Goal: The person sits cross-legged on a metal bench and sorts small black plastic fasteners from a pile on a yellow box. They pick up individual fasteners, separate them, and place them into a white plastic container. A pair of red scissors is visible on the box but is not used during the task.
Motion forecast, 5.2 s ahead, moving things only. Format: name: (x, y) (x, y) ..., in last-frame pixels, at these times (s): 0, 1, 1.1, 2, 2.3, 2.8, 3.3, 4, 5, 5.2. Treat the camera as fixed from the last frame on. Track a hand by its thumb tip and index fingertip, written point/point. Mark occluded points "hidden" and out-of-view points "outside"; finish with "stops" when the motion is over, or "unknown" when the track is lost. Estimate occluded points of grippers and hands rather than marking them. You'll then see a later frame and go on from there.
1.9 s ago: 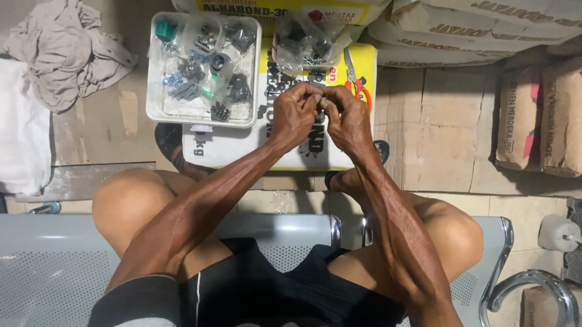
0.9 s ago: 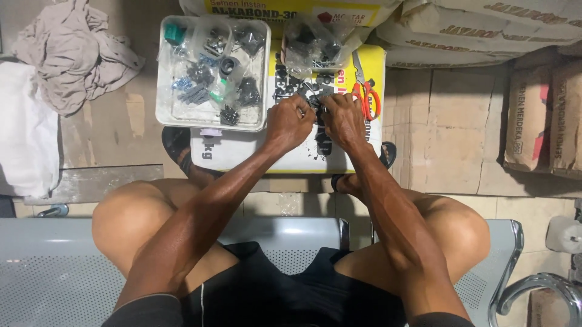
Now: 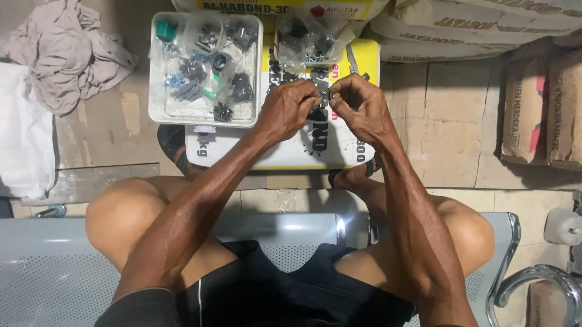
small dark screw fastener: (329, 94) (330, 104) (327, 102) (329, 144) hidden hidden hidden (339, 142) stops
small dark screw fastener: hidden hidden hidden hidden hidden hidden (332, 114) (333, 107) (319, 121) (322, 115)
left hand: (312, 97)/(316, 104) (315, 94)/(316, 89) (321, 102)/(317, 96) (317, 115)/(322, 117) (307, 132)/(311, 130) (304, 136)/(307, 132) (310, 128)/(314, 118) (320, 108)/(328, 111) (310, 125)/(306, 133) (313, 120)/(315, 123)
right hand: (335, 102)/(332, 93) (329, 107)/(335, 100) (325, 105)/(332, 100) (328, 145)/(333, 139) (346, 142)/(345, 136) (345, 130)/(345, 123) (340, 119)/(338, 116) (339, 110)/(335, 105) (327, 128)/(324, 123) (325, 120)/(325, 108)

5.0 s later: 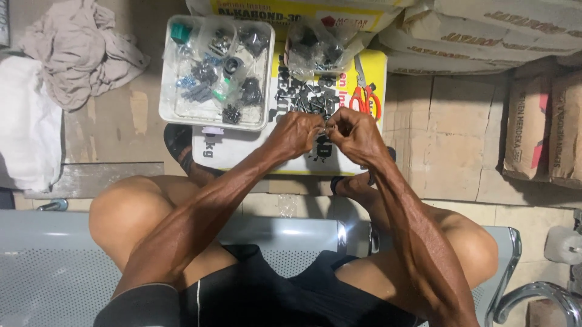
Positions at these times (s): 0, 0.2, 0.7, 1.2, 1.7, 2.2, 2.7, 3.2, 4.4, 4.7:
small dark screw fastener: (326, 126) (330, 120) (333, 123) (336, 150) (342, 149) (347, 148) (353, 146) stops
small dark screw fastener: hidden hidden hidden hidden hidden hidden (345, 111) (348, 107) (335, 112) (335, 122)
left hand: (317, 130)/(313, 138) (320, 125)/(323, 128) (328, 119)/(331, 118) (316, 128)/(314, 132) (308, 139)/(313, 136) (308, 140)/(310, 139) (324, 115)/(331, 98) (329, 106)/(331, 110) (334, 112)/(328, 108) (329, 118)/(330, 122)
right hand: (334, 134)/(331, 128) (333, 126)/(334, 113) (330, 131)/(337, 122) (331, 158)/(337, 152) (355, 148)/(353, 145) (328, 121)/(331, 112) (343, 114)/(345, 113) (352, 111)/(349, 103) (335, 112)/(341, 112) (329, 128)/(337, 121)

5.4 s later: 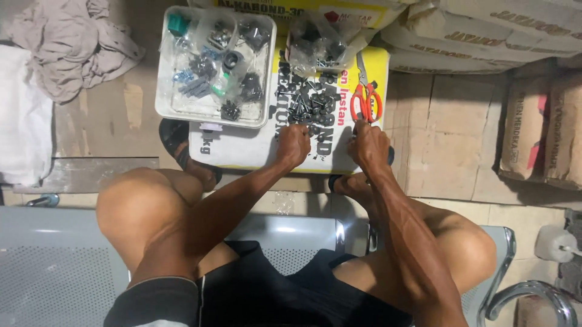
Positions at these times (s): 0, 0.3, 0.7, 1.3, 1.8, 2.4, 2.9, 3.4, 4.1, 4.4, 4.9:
small dark screw fastener: hidden hidden hidden (337, 111) (351, 96) (338, 107) (344, 102) (348, 129) hidden hidden hidden
left hand: (305, 135)/(304, 143) (307, 137)/(309, 140) (308, 138)/(310, 139) (328, 110)/(344, 94) (335, 93)/(342, 96) (330, 109)/(337, 110) (345, 102)/(342, 106) (323, 109)/(322, 114) (307, 136)/(306, 131) (307, 135)/(307, 132) (317, 110)/(321, 86)
right hand: (350, 141)/(352, 133) (342, 123)/(345, 117) (329, 107)/(324, 103) (343, 116)/(339, 113) (357, 99)/(358, 93) (343, 114)/(342, 110) (342, 104)/(348, 103) (345, 132)/(349, 125) (345, 125)/(342, 122) (319, 113)/(313, 101) (337, 104)/(335, 100)

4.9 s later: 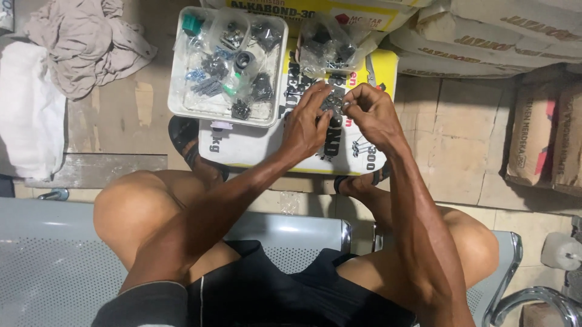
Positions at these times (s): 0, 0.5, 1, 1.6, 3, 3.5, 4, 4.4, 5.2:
small dark screw fastener: (346, 104) (358, 108) (348, 115) (346, 115) hidden hidden hidden hidden hidden
small dark screw fastener: hidden hidden hidden hidden hidden (329, 116) (350, 103) (344, 113) (346, 109)
left hand: (327, 112)/(331, 88) (335, 114)/(340, 118) (330, 115)/(333, 123) (340, 109)/(335, 101) (308, 141)/(308, 141) (315, 134)/(316, 134) (336, 115)/(342, 112) (332, 113)/(334, 120) (340, 108)/(333, 100)
right hand: (347, 107)/(344, 102) (365, 113)/(361, 106) (355, 121)/(350, 117) (344, 124)/(345, 114) (328, 116)/(322, 108) (329, 121)/(328, 118) (355, 107)/(352, 98) (348, 115)/(351, 111) (351, 117)/(351, 107)

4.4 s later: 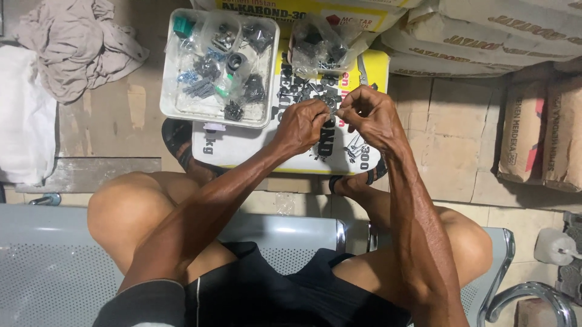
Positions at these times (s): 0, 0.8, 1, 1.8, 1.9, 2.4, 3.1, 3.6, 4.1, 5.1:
small dark screw fastener: hidden hidden hidden hidden hidden hidden (331, 116) (338, 104) (336, 118) (340, 140)
left hand: (325, 112)/(327, 118) (332, 107)/(325, 99) (332, 113)/(334, 109) (303, 132)/(306, 132) (302, 135)/(304, 136) (301, 139)/(303, 142) (319, 122)/(325, 97) (321, 111)/(325, 113) (322, 124)/(322, 128) (318, 126)/(317, 131)
right hand: (340, 114)/(343, 109) (343, 115)/(343, 105) (337, 121)/(338, 114) (345, 140)/(345, 130) (341, 137)/(340, 128) (314, 117)/(314, 111) (332, 118)/(332, 116) (341, 111)/(339, 98) (342, 124)/(340, 120) (342, 144)/(345, 136)

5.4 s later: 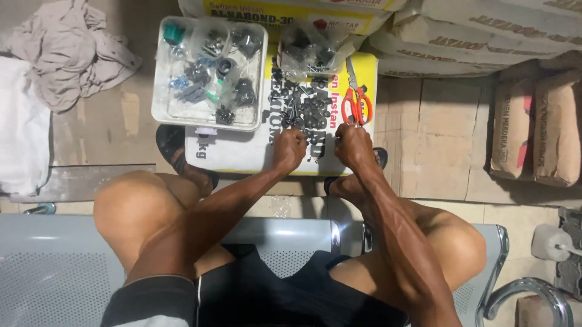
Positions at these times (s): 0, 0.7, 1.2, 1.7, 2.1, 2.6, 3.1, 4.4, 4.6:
small dark screw fastener: hidden hidden (317, 116) (329, 114) (321, 120) (320, 121) (334, 143) hidden hidden
left hand: (303, 140)/(304, 143) (291, 143)/(293, 142) (297, 122)/(299, 100) (315, 115)/(318, 120) (314, 120)/(317, 124) (316, 117)/(319, 117) (303, 132)/(304, 136) (288, 139)/(290, 139) (294, 130)/(295, 130)
right hand: (337, 141)/(334, 136) (298, 123)/(294, 118) (317, 122)/(316, 111) (335, 117)/(331, 108) (329, 125)/(325, 119) (319, 127)/(324, 119) (335, 145)/(340, 140) (296, 129)/(298, 123) (307, 128)/(307, 123)

